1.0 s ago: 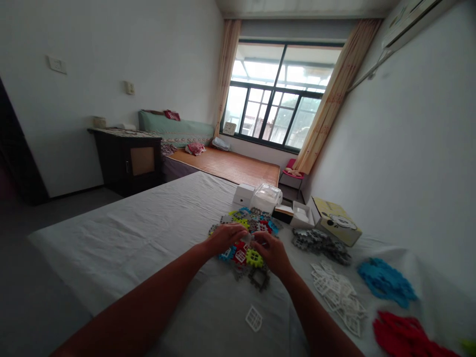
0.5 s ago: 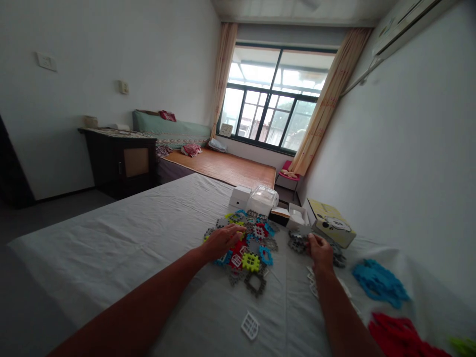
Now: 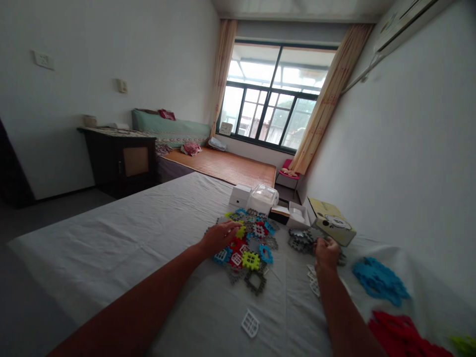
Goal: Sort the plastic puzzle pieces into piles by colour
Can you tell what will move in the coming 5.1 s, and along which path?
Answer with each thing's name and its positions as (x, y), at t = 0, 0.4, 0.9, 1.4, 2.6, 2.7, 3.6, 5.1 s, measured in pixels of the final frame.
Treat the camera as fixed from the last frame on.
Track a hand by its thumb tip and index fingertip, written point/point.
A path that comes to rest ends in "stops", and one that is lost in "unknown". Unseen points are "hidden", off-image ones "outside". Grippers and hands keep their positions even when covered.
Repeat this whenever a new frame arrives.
grey square puzzle tile: hidden hidden (259, 237) (315, 235) hidden hidden hidden hidden
grey lattice puzzle piece: hidden hidden hidden hidden (265, 231) (265, 232) (307, 232) hidden
left hand: (238, 229)/(243, 228) (239, 236)/(243, 234) (239, 238)/(244, 236) (239, 237)/(244, 236) (230, 243)/(235, 236) (232, 242)/(236, 236) stops

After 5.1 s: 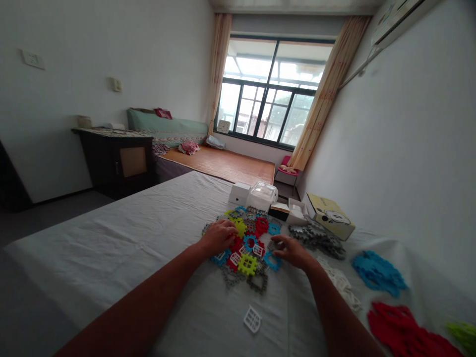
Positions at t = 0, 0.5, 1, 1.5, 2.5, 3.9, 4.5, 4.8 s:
grey frame puzzle piece: (274, 246) (281, 246) (278, 247) (298, 232) hidden hidden hidden hidden
right hand: (275, 253)/(271, 241) (283, 241)/(278, 235) (283, 248)/(280, 241) (302, 234)/(297, 226) (308, 231)/(302, 225) (283, 236)/(277, 230) (262, 226)/(264, 222) (253, 225)/(250, 226)

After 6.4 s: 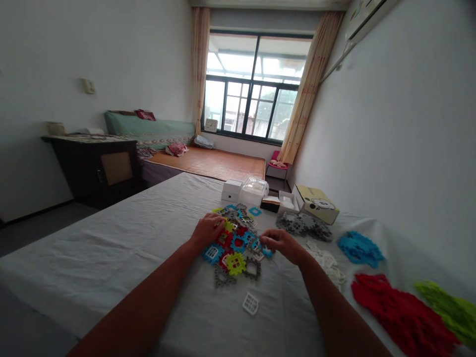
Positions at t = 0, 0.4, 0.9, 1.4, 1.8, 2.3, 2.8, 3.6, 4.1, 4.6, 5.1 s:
grey puzzle piece: (257, 245) (315, 228) (323, 233) hidden hidden hidden hidden hidden hidden hidden hidden
blue square frame piece: (267, 250) (267, 250) (267, 250) (267, 250) (267, 250) (267, 250) (267, 250) (276, 237) (319, 233) (356, 243) hidden
right hand: (263, 240)/(261, 244) (318, 221)/(318, 220) (323, 232)/(321, 231) (304, 261)/(303, 250) (317, 241)/(310, 233) (295, 251)/(288, 247) (317, 260)/(310, 258) (281, 239)/(280, 238) (328, 230)/(329, 232) (351, 233)/(354, 230) (255, 257)/(257, 245)

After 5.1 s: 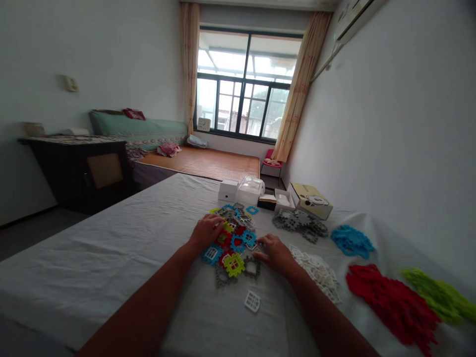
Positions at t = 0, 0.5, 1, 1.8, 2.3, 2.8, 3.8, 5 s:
grey square puzzle tile: hidden hidden hidden hidden (251, 232) (309, 235) hidden hidden
left hand: (224, 224)/(226, 223) (228, 226)/(233, 218) (236, 230)/(239, 234) (241, 234)/(244, 232) (244, 233)/(251, 233) (234, 225)/(239, 224) (224, 227)/(229, 220) (234, 231)/(238, 230)
right hand: (255, 254)/(255, 243) (255, 249)/(256, 250) (257, 244)/(253, 243) (256, 244)/(252, 244) (260, 232)/(257, 227) (315, 234)/(316, 234) (255, 244)/(254, 240) (295, 226)/(294, 228)

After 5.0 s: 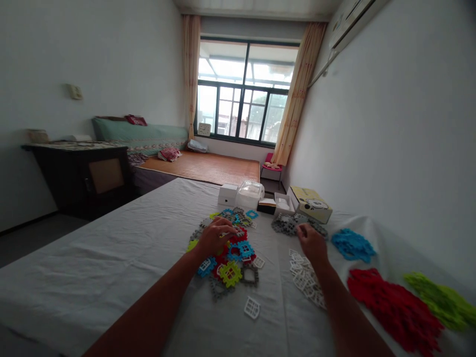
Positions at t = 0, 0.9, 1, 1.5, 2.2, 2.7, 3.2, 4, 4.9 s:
grey square puzzle tile: hidden hidden hidden hidden (248, 240) (312, 236) hidden hidden hidden
grey lattice puzzle piece: hidden hidden hidden hidden hidden hidden (200, 232) (233, 234) (310, 235)
left hand: (234, 235)/(237, 234) (225, 226)/(232, 225) (214, 219)/(221, 215) (208, 228)/(205, 221) (245, 252)/(252, 233) (228, 230)/(235, 223) (196, 234)/(206, 227) (228, 232)/(231, 226) (219, 220)/(224, 216)
right hand: (294, 229)/(294, 232) (319, 234)/(320, 236) (317, 236)/(316, 236) (289, 235)/(283, 229) (255, 242)/(252, 236) (317, 234)/(317, 232) (318, 234)/(319, 229) (256, 244)/(252, 237) (314, 228)/(317, 228)

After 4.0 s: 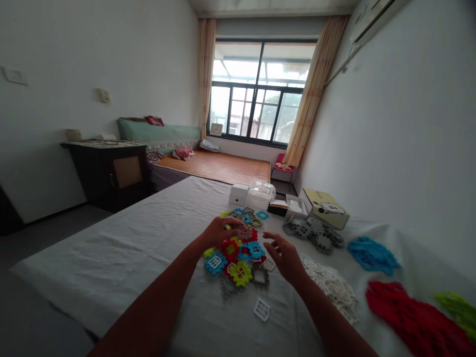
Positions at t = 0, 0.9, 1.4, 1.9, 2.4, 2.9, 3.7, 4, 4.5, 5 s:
grey lattice puzzle piece: (245, 233) (324, 240) hidden hidden hidden hidden hidden hidden hidden hidden
grey triangular puzzle piece: (228, 288) (228, 288) (228, 288) (228, 288) (228, 288) (228, 288) (228, 288) (228, 285) (278, 234) (324, 233)
left hand: (239, 231)/(243, 225) (231, 218)/(236, 215) (236, 232)/(239, 222) (234, 229)/(231, 231) (228, 219)/(226, 222) (257, 245)/(262, 243) (239, 232)/(244, 231) (239, 232)/(243, 232) stops
right hand: (267, 245)/(263, 237) (329, 234)/(333, 233) (307, 234)/(303, 226) (285, 242)/(278, 238) (278, 244)/(272, 241) (275, 238)/(270, 234) (270, 253)/(264, 247) (230, 299)/(220, 295) (285, 233)/(282, 233) (323, 228)/(328, 225)

